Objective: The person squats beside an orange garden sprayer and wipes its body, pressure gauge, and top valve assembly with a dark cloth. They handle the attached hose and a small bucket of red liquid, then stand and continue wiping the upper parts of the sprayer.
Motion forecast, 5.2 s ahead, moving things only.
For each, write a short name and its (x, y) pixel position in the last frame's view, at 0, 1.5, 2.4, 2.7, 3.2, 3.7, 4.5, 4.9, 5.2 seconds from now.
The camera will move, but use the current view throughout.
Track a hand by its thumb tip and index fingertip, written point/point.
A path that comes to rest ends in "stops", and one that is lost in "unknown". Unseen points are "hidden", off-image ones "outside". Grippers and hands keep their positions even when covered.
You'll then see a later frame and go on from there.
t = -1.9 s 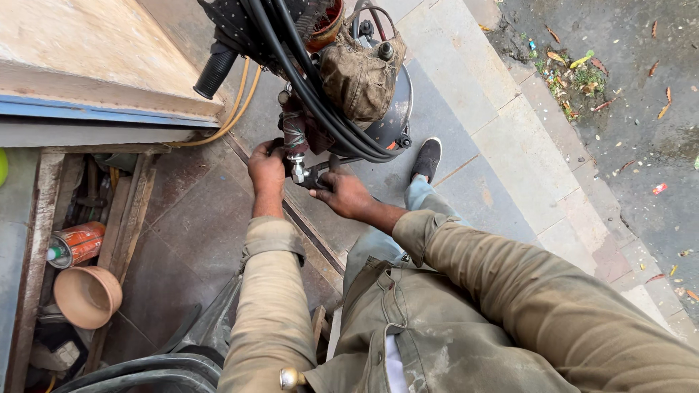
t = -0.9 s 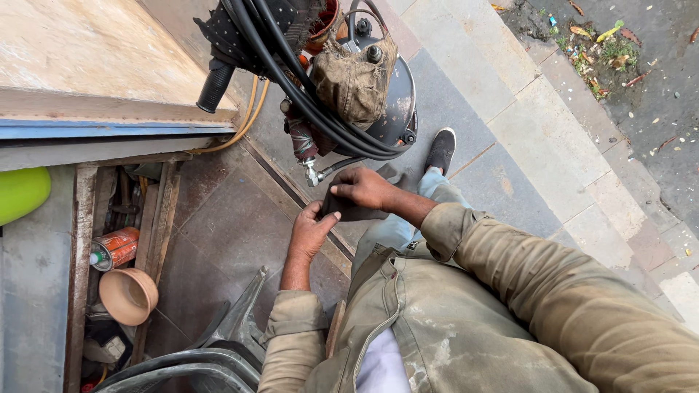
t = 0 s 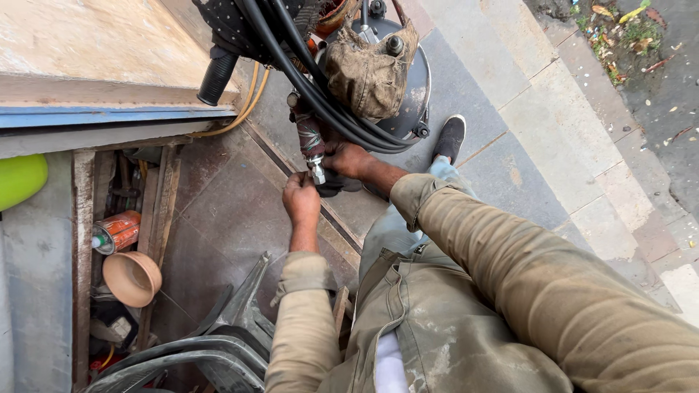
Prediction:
dark wiping cloth: (333, 183) (330, 180) (338, 237) (386, 242) (419, 182) (386, 180) (425, 233) (405, 225) (381, 178)
tan fabric cover: (369, 70) (369, 70) (369, 70) (369, 70) (369, 70) (358, 100) (413, 178) (351, 185) (348, 201)
coiled black hose with nozzle: (317, 93) (317, 93) (317, 93) (317, 93) (298, 88) (255, 102) (235, 144) (195, 179) (195, 179)
left hand: (310, 171)/(311, 174) (322, 189)/(318, 183) (338, 235)/(340, 234) (370, 221)/(363, 217) (376, 182)/(376, 162) (324, 187)/(321, 167) (340, 171)/(352, 167) (323, 212)/(330, 203) (319, 226)/(321, 217)
right hand: (320, 164)/(316, 159) (341, 182)/(341, 171) (373, 216)/(369, 194) (390, 227)/(387, 212) (418, 144)/(421, 151) (356, 153)/(373, 151) (409, 206)/(411, 201) (398, 170)/(401, 173) (375, 151)/(382, 111)

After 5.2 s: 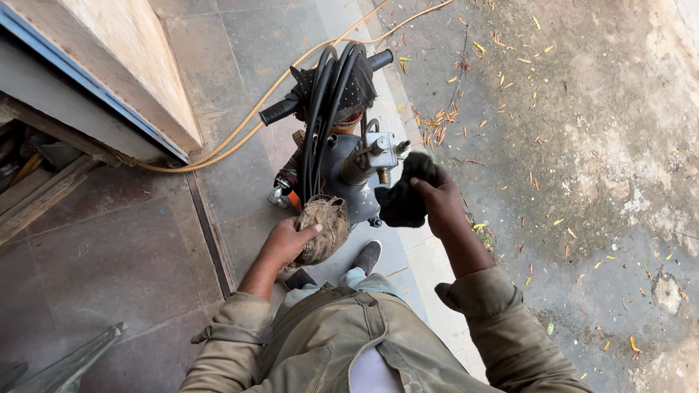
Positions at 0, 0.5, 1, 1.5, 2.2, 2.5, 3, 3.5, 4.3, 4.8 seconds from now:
dark wiping cloth: (404, 196) (372, 207) (433, 171) (377, 136) (395, 124) (360, 107) (383, 86) (379, 112) (374, 152) (373, 137)
tan fabric cover: (322, 228) (304, 250) (299, 240) (327, 222) (343, 209) (350, 214) (345, 230) (352, 230) (338, 237) (337, 234)
left hand: (320, 225)/(315, 223) (307, 244)/(295, 237) (300, 243)/(293, 243) (325, 227)/(316, 224) (341, 213)/(332, 215) (348, 211)/(338, 213) (342, 230)/(331, 235) (350, 233)/(336, 236) (340, 238)/(328, 241) (341, 239)/(327, 241)
right hand: (417, 172)/(424, 153) (318, 213)/(290, 198) (435, 177)/(438, 174) (394, 132)/(392, 128) (393, 131)/(407, 132) (369, 110)/(359, 99) (374, 97)/(366, 95) (343, 174)/(345, 169) (398, 192)/(395, 194) (366, 174)/(366, 174)

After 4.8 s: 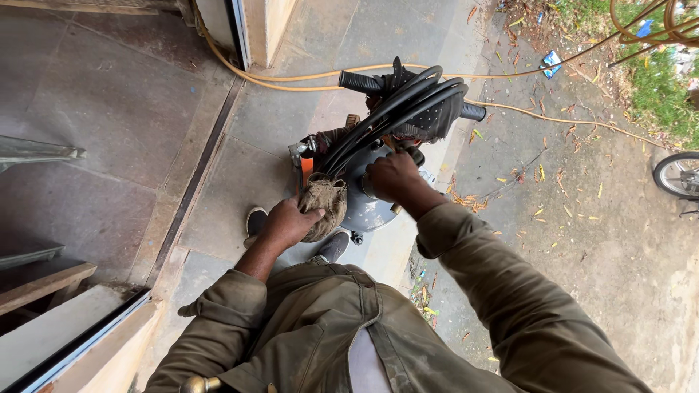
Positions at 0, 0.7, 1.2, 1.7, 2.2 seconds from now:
dark wiping cloth: (411, 157) (450, 145) (480, 227) (453, 216) (489, 179)
tan fabric cover: (323, 205) (382, 204) (464, 182) (405, 185) (405, 170)
left hand: (322, 212)/(308, 205) (378, 241)/(366, 197) (448, 183)/(429, 159) (388, 204)/(370, 184) (364, 185)/(351, 176)
right hand: (381, 181)/(380, 180) (450, 127)/(447, 117) (503, 202)/(500, 193) (474, 191)/(468, 182) (518, 170)/(503, 148)

